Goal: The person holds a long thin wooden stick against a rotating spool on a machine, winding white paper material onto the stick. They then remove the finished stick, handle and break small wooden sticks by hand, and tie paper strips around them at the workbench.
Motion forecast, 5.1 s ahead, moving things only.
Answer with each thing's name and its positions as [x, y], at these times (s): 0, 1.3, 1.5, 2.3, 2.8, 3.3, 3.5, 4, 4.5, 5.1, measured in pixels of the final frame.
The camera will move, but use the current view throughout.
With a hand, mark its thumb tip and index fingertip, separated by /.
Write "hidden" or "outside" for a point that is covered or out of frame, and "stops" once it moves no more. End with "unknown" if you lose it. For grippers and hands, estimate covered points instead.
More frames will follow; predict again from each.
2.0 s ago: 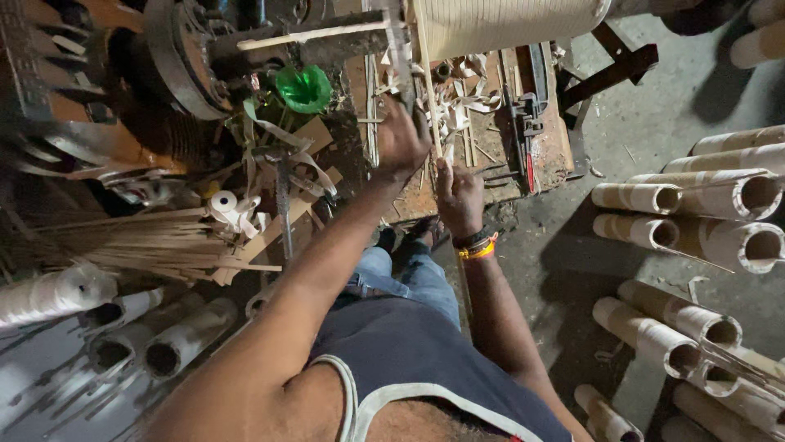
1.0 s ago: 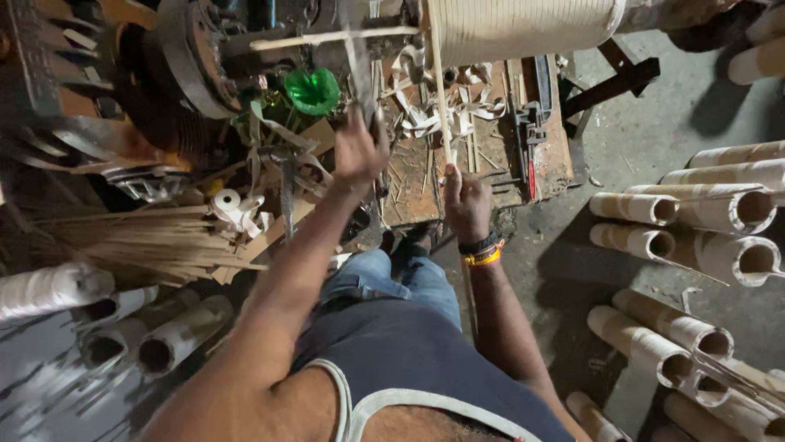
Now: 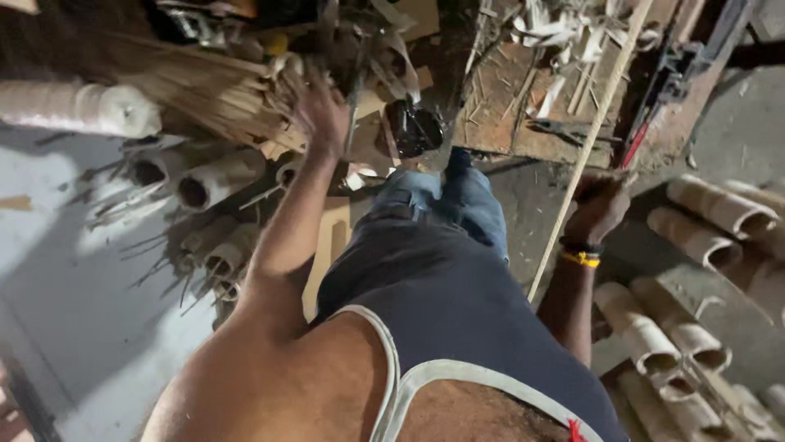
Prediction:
metal-headed hammer: [357, 83] outside outside outside outside outside outside [639, 100] [559, 123] [463, 151]
long cream paper-covered strip: [591, 141] [591, 141] [591, 141] [591, 141] [588, 128] [574, 133] [572, 125] [585, 106] [602, 120] [602, 120]
left hand: [337, 94]/[318, 68] [461, 120]/[465, 98] outside outside [600, 122]/[591, 152] [582, 118]/[585, 138] [572, 117]/[574, 140] [561, 123]/[548, 137] [426, 130]/[426, 134] [294, 95]/[300, 72]
right hand: [629, 178]/[593, 192] outside outside outside outside outside outside [586, 136]/[622, 95] [501, 108]/[508, 98] [668, 121]/[689, 109]

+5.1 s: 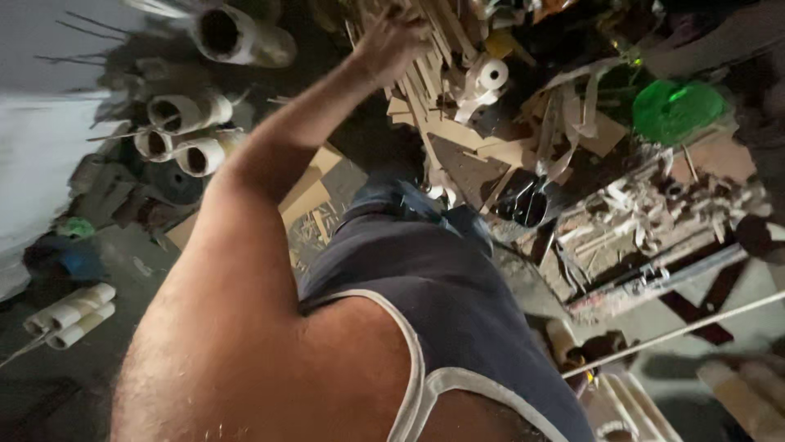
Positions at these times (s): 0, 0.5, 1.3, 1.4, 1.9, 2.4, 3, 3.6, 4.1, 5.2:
bunch of short thin tan strips: hidden hidden [413, 25] outside [504, 171] [507, 181] [581, 171] [525, 239] [534, 242] [604, 229]
left hand: [411, 52]/[435, 41] [430, 54]/[444, 55] [459, 27]/[480, 22] [476, 38]/[490, 35] [527, 194]/[532, 192] [526, 218]/[549, 208] [489, 66]/[499, 55] [547, 273]/[593, 284] [545, 261]/[579, 270] [624, 212]/[634, 211]
right hand: [614, 300]/[628, 301] [638, 370]/[657, 373] [640, 330]/[684, 333] [622, 304]/[671, 300] [583, 258]/[619, 250] [596, 261]/[617, 249] [689, 365]/[706, 365] [609, 311]/[635, 308] [597, 299]/[634, 298] [677, 193]/[683, 189]

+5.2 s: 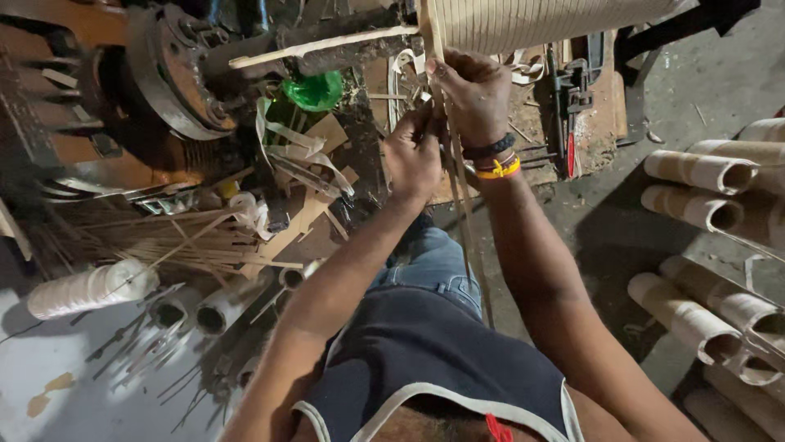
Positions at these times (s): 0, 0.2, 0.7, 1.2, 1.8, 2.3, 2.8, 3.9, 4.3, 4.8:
large metal scissors with black handles: [337, 190] [337, 190] [337, 190] [337, 190] [337, 190] [381, 158] [393, 185] [389, 190] [368, 169] [331, 192]
bunch of short thin tan strips: [446, 141] [446, 140] [449, 140] [454, 131] [471, 109] [267, 306] [240, 308] [258, 284] [302, 243] [423, 169]
left hand: [435, 119]/[439, 109] [434, 114]/[436, 107] [432, 121]/[435, 103] [441, 108]/[444, 96] [484, 121]/[473, 94] [283, 263]/[275, 254] [260, 266]/[241, 257] [278, 242]/[270, 230] [284, 220]/[303, 207] [425, 169]/[437, 158]
right hand: [434, 66]/[438, 56] [430, 65]/[433, 52] [431, 61]/[439, 68] [446, 46]/[451, 58] [534, 56]/[516, 35] [406, 178]/[409, 155] [453, 197]/[433, 193] [398, 220]/[416, 218] [380, 196]/[386, 175] [428, 132]/[421, 120]

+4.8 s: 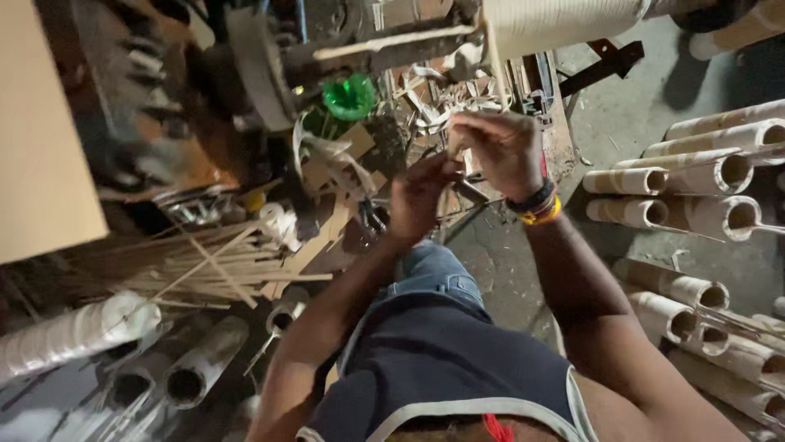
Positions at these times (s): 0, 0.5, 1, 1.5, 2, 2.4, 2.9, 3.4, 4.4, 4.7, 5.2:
bunch of short thin tan strips: [450, 166] [468, 142] [462, 150] [463, 147] [461, 147] [466, 139] [464, 145] [467, 132] [474, 120] [474, 122] [472, 135]
left hand: [450, 167]/[456, 159] [462, 130]/[462, 124] [451, 142]/[451, 133] [447, 148]/[448, 140] [447, 145]/[445, 136] [453, 145]/[452, 136] [452, 149]/[454, 142] [457, 156]/[457, 153] [475, 170]/[475, 170] [473, 172]/[474, 172] [431, 164]/[432, 167]
right hand: [458, 129]/[453, 118] [467, 78]/[466, 69] [466, 95]/[470, 80] [469, 98]/[472, 84] [468, 101]/[474, 89] [475, 99]/[476, 85] [463, 92]/[471, 83] [471, 89]/[477, 86] [480, 102]/[488, 93] stops

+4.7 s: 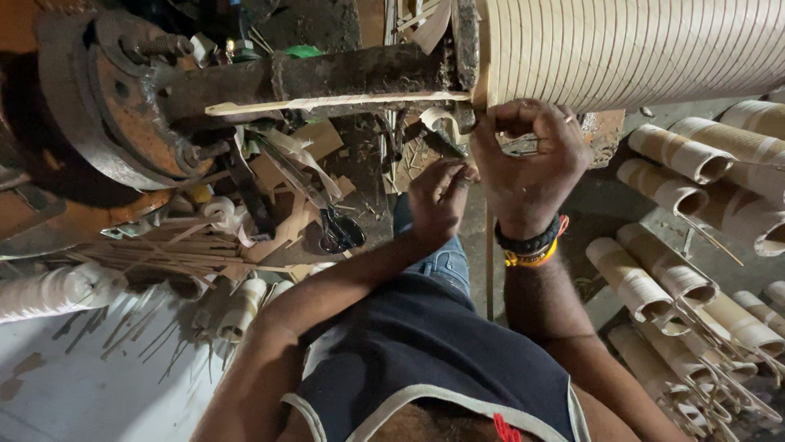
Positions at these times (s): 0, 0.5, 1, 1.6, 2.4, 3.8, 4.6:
bunch of short thin tan strips: [481, 123] [483, 120] [479, 130] [485, 67] [477, 108] [449, 115] [453, 111]
left hand: [470, 170]/[472, 170] [436, 116]/[437, 120] outside [467, 32]/[472, 10] [403, 76]/[422, 76] [422, 139]/[418, 130] [426, 100]/[429, 88]
right hand: [488, 116]/[499, 114] [490, 127]/[499, 128] [481, 118]/[570, 19] [476, 165]/outside [465, 164]/[463, 14] [445, 140]/[445, 13] [441, 122]/[456, 11]

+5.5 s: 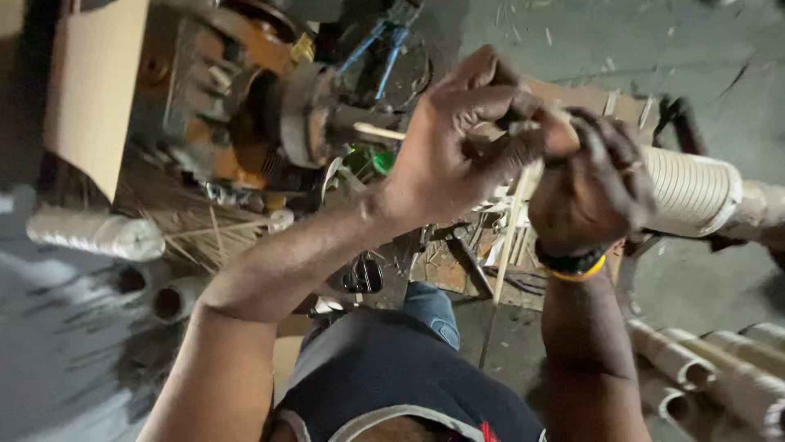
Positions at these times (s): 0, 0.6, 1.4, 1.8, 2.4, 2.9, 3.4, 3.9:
large metal scissors with black handles: [361, 255] [361, 255] [430, 217] [371, 287] [342, 298] [335, 300] [412, 253] hidden
bunch of short thin tan strips: [540, 133] [302, 267] [185, 340] [178, 325] [187, 323] [200, 318] [197, 311] [294, 245]
left hand: [545, 149]/[534, 114] [318, 266]/[321, 255] [218, 311]/[209, 306] [216, 294]/[207, 289] [237, 304]/[230, 292] [255, 294]/[249, 287] [262, 300]/[260, 293] [338, 339]/[336, 334]
right hand: [563, 136]/[565, 125] [373, 247]/[366, 247] [415, 241]/[427, 233] [382, 350]/[372, 329] [336, 382]/[344, 328] [330, 389]/[339, 333] [400, 281]/[413, 288] [321, 279]/[311, 269]

